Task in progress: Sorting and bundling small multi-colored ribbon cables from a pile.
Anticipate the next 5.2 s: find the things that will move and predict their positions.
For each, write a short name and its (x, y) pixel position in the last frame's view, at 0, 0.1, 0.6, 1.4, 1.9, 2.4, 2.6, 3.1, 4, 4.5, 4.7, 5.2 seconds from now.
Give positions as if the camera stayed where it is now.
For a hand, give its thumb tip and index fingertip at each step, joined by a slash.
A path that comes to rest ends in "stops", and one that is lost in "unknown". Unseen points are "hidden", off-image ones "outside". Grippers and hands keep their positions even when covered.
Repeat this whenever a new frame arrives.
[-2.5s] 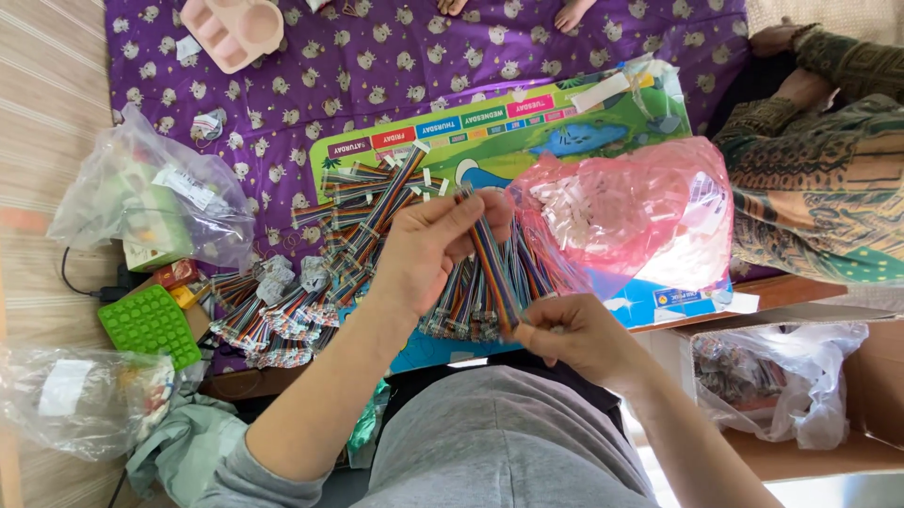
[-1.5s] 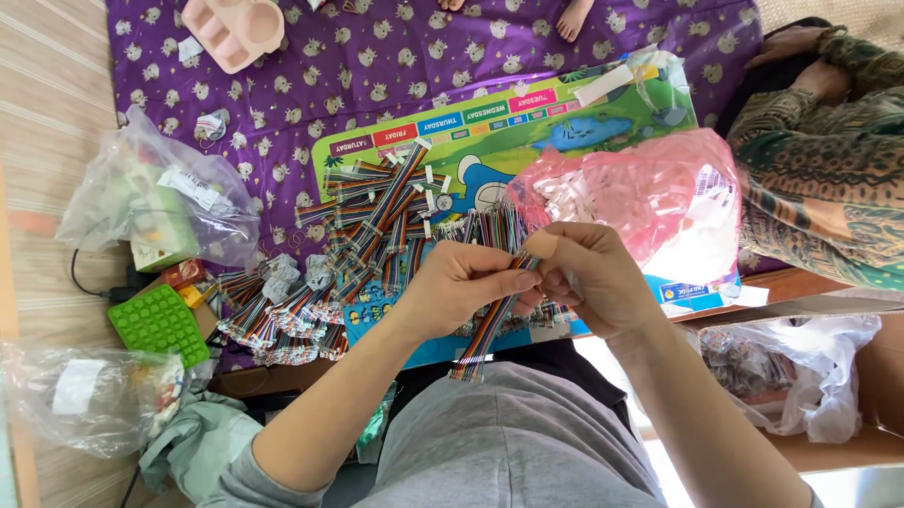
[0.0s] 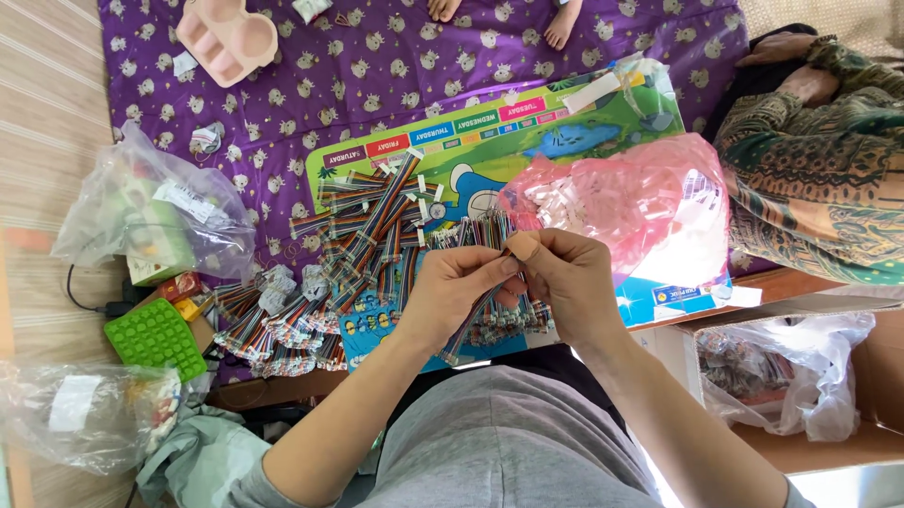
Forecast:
multi-colored ribbon cable: (476, 308) (473, 308) (457, 305) (453, 315) (440, 322) (436, 316) (436, 315) (438, 313) (439, 314) (426, 330) (433, 321) (436, 309)
handful of small white connectors: hidden hidden (554, 279) (567, 294) (576, 304) (576, 307) (578, 309) (583, 310) (576, 313) (550, 295) (558, 288) (555, 289)
left hand: (510, 265)/(522, 267) (511, 266)/(519, 267) (491, 268)/(503, 270) (506, 291)/(514, 292) (501, 314)/(506, 320) (503, 307)/(507, 312) (504, 307)/(506, 311) (506, 308)/(508, 314) (501, 306)/(509, 313) (496, 319)/(500, 327) (497, 307)/(502, 325) (496, 296)/(493, 316)
right hand: (513, 235)/(511, 248) (520, 237)/(515, 252) (540, 268)/(521, 242) (526, 284)/(512, 273) (537, 289)/(523, 276) (537, 297)/(524, 278) (537, 297)/(523, 279) (541, 298)/(527, 282) (532, 295)/(520, 283) (503, 306)/(502, 298) (519, 296)/(516, 286) (513, 295)/(516, 287)

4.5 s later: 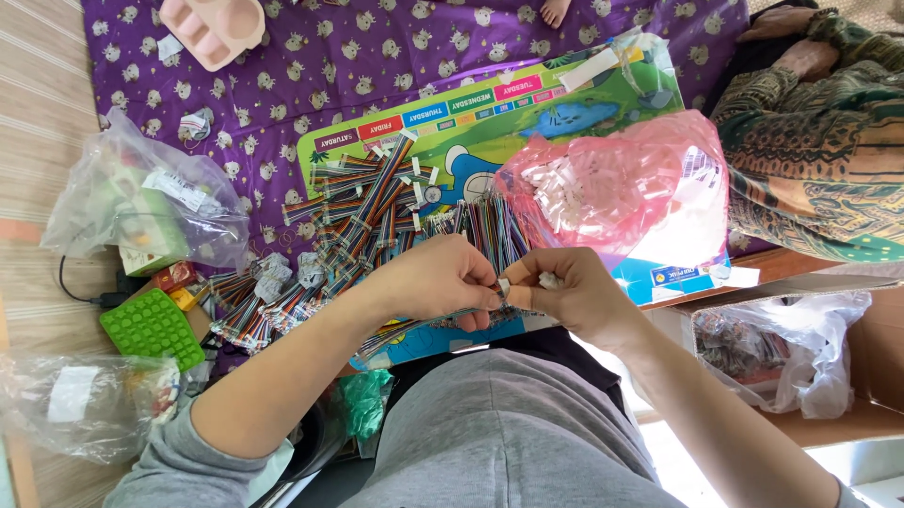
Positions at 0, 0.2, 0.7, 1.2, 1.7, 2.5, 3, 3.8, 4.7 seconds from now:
multi-colored ribbon cable: (424, 317) (430, 308) (433, 297) (438, 272) hidden hidden hidden hidden hidden
multi-colored ribbon cable: hidden hidden hidden hidden hidden (493, 220) (502, 204) (467, 240) (479, 293)
handful of small white connectors: (549, 281) (558, 273) (554, 274) (548, 259) (551, 277) (556, 303) hidden hidden hidden
left hand: (494, 305)/(498, 313) (495, 294)/(501, 311) (494, 282)/(492, 302) (487, 266)/(487, 289) (489, 307)/(484, 268) (501, 272)/(522, 260) (502, 254)/(498, 251) (437, 167)/(455, 163) (508, 257)/(508, 262)
right hand: (502, 293)/(500, 284) (518, 282)/(515, 272) (512, 281)/(514, 273) (512, 262)/(509, 257) (535, 279)/(541, 282) (525, 281)/(521, 294) (511, 276)/(502, 290) (501, 305)/(503, 323) (526, 221)/(506, 237)

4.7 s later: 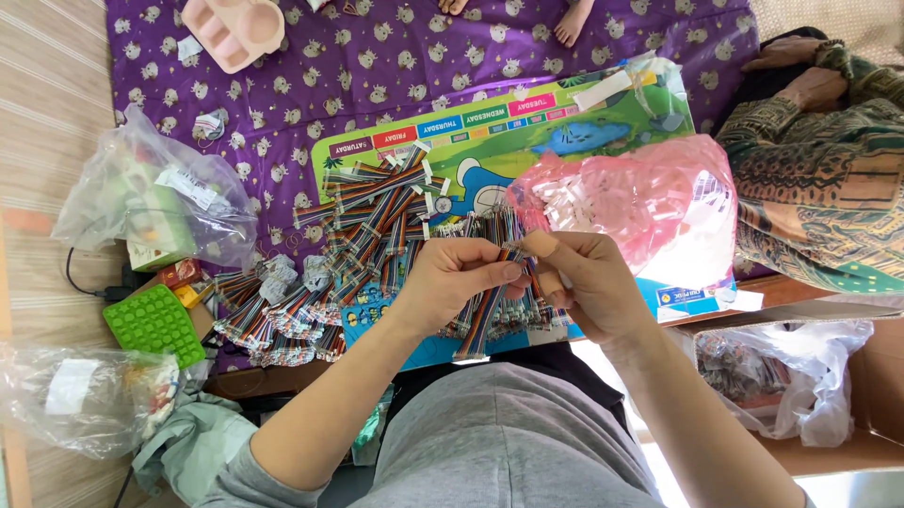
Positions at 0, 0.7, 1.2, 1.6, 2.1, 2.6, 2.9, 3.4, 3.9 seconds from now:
multi-colored ribbon cable: (487, 303) (488, 304) (464, 287) (468, 313) (448, 320) (438, 310) stops
handful of small white connectors: hidden hidden (541, 277) (547, 293) (544, 306) (558, 306) stops
left hand: (518, 269)/(518, 274) (523, 271)/(520, 279) (491, 253)/(502, 253) (508, 300)/(516, 303) (509, 321)/(515, 325) (496, 306)/(498, 311) stops
right hand: (537, 235)/(517, 250) (522, 235)/(508, 253) (540, 254)/(510, 236) (528, 275)/(518, 256) (518, 286)/(510, 271) (531, 288)/(520, 276) stops

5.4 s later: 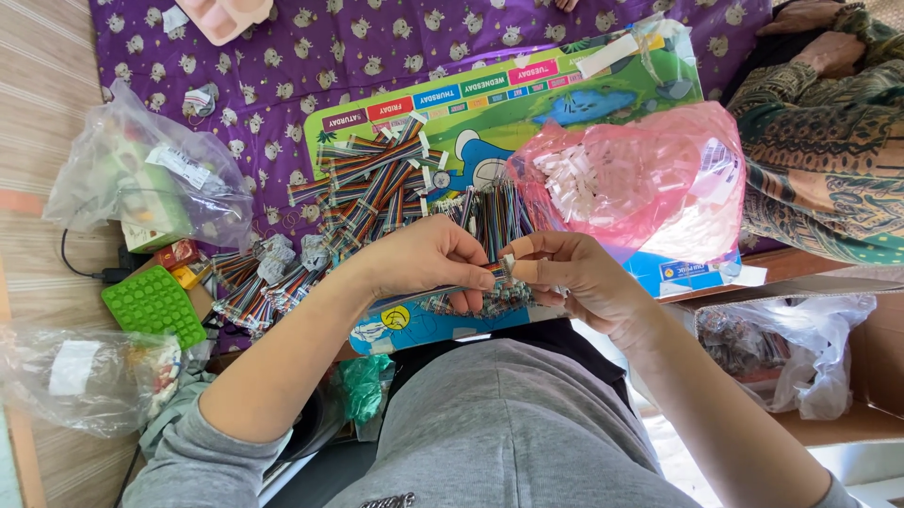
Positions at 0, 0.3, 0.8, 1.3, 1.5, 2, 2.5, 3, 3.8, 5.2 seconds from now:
multi-colored ribbon cable: (431, 288) (432, 289) (432, 289) (431, 287) (430, 285) (431, 291) (437, 289) (439, 281) (446, 261) (453, 249)
handful of small white connectors: (561, 291) (558, 283) (554, 272) (550, 260) (549, 262) (547, 264) (545, 267) hidden hidden hidden
left hand: (489, 285)/(493, 294) (491, 287)/(492, 294) (492, 287)/(494, 297) (490, 278)/(492, 290) (490, 283)/(495, 296) (489, 278)/(492, 296) (491, 272)/(492, 301) (492, 268)/(493, 300) (501, 256)/(513, 248) (496, 266)/(493, 277)
right hand: (516, 273)/(510, 258) (520, 276)/(511, 262) (521, 278)/(513, 266) (520, 269)/(515, 255) (522, 276)/(514, 263) (508, 271)/(505, 259) (510, 270)/(509, 263) (512, 264)/(512, 256) (522, 257)/(518, 248) (529, 250)/(528, 238)

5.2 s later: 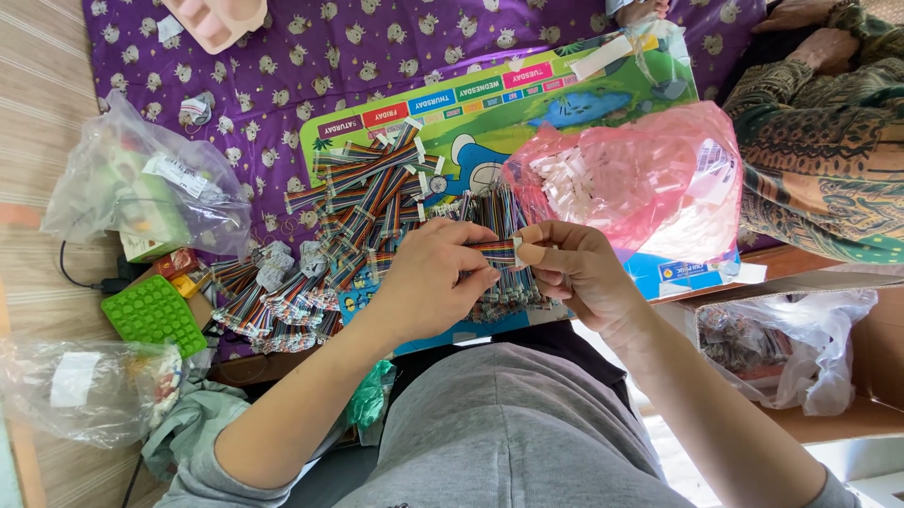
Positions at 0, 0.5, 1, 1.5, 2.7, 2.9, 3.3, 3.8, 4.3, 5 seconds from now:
multi-colored ribbon cable: (446, 258) (461, 245) (384, 144) stops
multi-colored ribbon cable: hidden hidden hidden (511, 280) (475, 257) (485, 287) (488, 295) (482, 292) (482, 296) (465, 298)
handful of small white connectors: hidden hidden hidden (545, 298) hidden hidden (569, 266) hidden hidden hidden
left hand: (491, 272)/(489, 283) (496, 267)/(503, 265) (466, 253)/(465, 231) (509, 288)/(505, 277) (473, 203)/(490, 196) (514, 246)/(521, 248) (521, 263)/(528, 264) (513, 261)/(521, 265) (509, 266)/(518, 266) (504, 258)/(511, 259)
right hand: (525, 255)/(523, 243) (539, 236)/(533, 230) (521, 294)/(516, 302) (514, 264)/(504, 287) (505, 324)/(490, 323) (535, 228)/(514, 229) (541, 232)/(521, 238) (532, 236)/(521, 241) (527, 239)/(514, 246) (516, 233)/(510, 240)

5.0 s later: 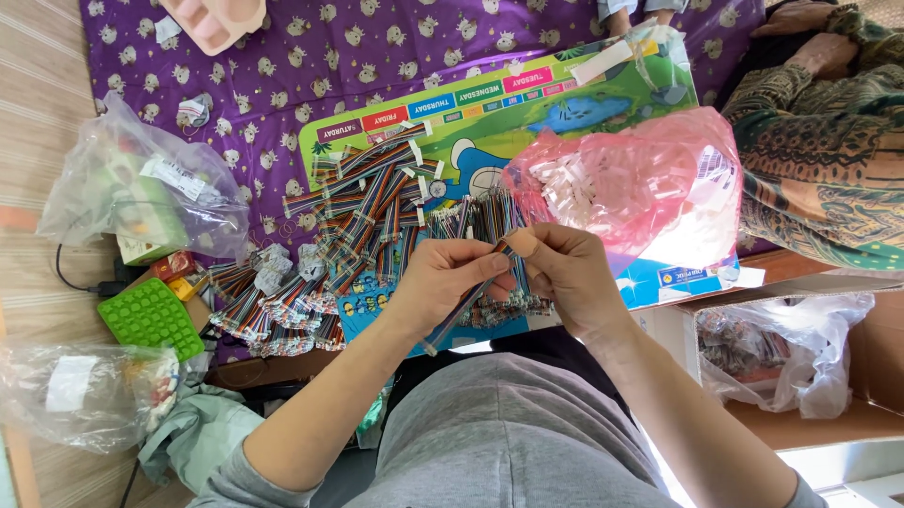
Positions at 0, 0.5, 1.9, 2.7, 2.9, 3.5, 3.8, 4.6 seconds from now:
multi-colored ribbon cable: (463, 301) (459, 299) (448, 304) (439, 300) (441, 299) (440, 310) (436, 312) (432, 305)
handful of small white connectors: hidden (548, 270) (566, 296) (566, 299) (559, 303) (556, 287) (554, 279) (549, 283)
left hand: (503, 261)/(510, 262) (496, 269)/(503, 265) (507, 301)/(507, 301) (504, 292)/(508, 296) (505, 297)/(510, 298) (506, 303)/(512, 307) (502, 312)/(505, 311) (484, 292)/(493, 312)
right hand: (515, 236)/(508, 243) (529, 264)/(516, 243) (538, 286)/(528, 269) (529, 283)/(520, 268) (526, 286)/(520, 273) (529, 291)/(524, 280) (519, 291)/(518, 282) (508, 289)/(506, 282)

